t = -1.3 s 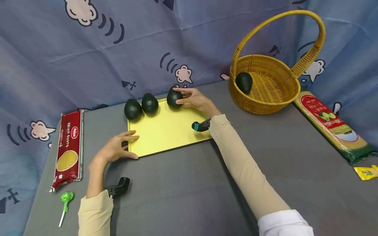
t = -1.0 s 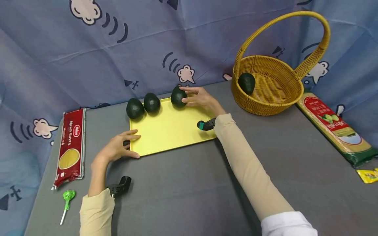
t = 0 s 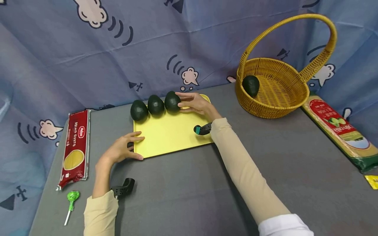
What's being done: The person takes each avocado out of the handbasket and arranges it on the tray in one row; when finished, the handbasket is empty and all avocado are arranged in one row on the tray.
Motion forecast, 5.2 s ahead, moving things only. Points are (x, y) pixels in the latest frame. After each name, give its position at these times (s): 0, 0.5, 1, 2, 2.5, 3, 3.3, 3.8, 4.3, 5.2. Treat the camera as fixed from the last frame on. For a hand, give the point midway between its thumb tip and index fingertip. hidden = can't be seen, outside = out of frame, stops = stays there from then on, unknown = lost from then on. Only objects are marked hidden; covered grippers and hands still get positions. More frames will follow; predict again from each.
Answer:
dark green avocado: (251, 86) (251, 86) (251, 86) (251, 86) (251, 86) (255, 79) stops
right hand: (184, 99) (184, 99) (186, 99) (246, 86) (257, 81) (271, 75) (271, 73) (272, 72) (267, 74) (263, 76)

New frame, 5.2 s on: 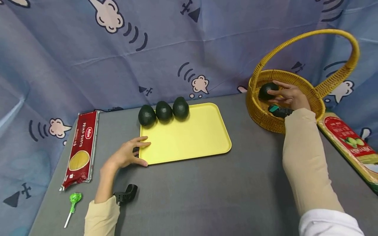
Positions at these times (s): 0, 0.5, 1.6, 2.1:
dark green avocado: (268, 92) (272, 95) (277, 97) (275, 106)
right hand: (276, 87) (280, 90) (287, 92) (287, 104)

